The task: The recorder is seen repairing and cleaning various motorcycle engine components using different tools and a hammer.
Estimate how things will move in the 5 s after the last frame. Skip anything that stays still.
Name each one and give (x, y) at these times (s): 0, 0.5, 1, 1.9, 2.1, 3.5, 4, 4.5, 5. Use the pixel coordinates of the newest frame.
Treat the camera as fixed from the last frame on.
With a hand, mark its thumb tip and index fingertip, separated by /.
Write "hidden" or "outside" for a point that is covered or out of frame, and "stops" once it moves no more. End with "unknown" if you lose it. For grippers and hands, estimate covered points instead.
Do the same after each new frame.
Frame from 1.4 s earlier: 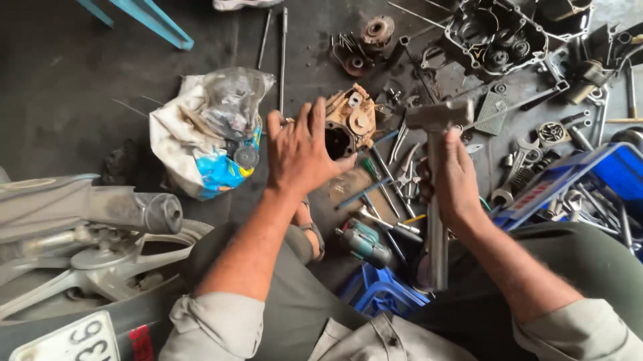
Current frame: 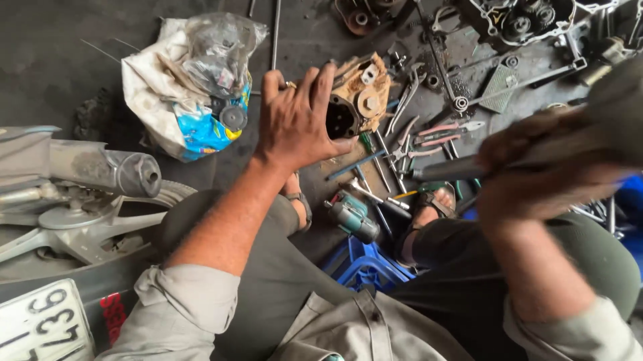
steel hammer: (573, 145) (450, 121) (427, 124) (444, 126) (442, 128) (432, 124) (405, 127) (418, 111) (443, 100)
rusty brown engine cylinder head: (347, 100) (352, 92) (345, 96) (339, 103) (334, 97) (329, 105) (341, 97) (325, 107) (311, 100)
left hand: (352, 144)/(328, 62) (352, 147)/(331, 63) (363, 139)/(332, 55) (354, 141)/(328, 63) (350, 138)/(313, 55) (342, 142)/(323, 66) (344, 142)/(325, 64) (342, 139)/(319, 59) (330, 136)/(310, 60)
right hand: (554, 143)/(525, 118) (443, 131)/(440, 126) (431, 125)/(438, 123) (455, 129)/(418, 132) (448, 132)/(417, 140) (438, 128)/(420, 146) (455, 139)/(434, 135) (425, 111)/(411, 136) (434, 105)/(417, 124)

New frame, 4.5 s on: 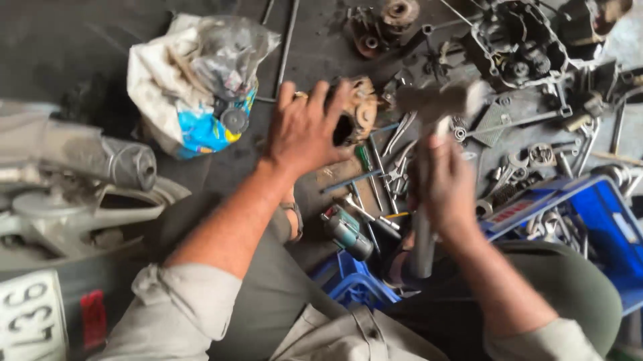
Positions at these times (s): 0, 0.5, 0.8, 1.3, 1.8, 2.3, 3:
steel hammer: (439, 130) (468, 123) (440, 124) (432, 140) (430, 140) (440, 150) (618, 97)
rusty brown engine cylinder head: (344, 113) (329, 104) (344, 101) (354, 107) (344, 120) (334, 131) (340, 138)
left hand: (354, 148)/(345, 65) (342, 144)/(336, 65) (348, 143)/(334, 64) (353, 152)/(348, 71) (354, 157)/(347, 78) (341, 165)/(338, 90) (341, 167)/(343, 119)
right hand: (448, 131)/(428, 154) (461, 126)/(437, 143) (458, 130)/(431, 148) (501, 161)/(459, 158) (434, 148)/(426, 156) (446, 152)/(428, 158) (593, 121)/(596, 135)

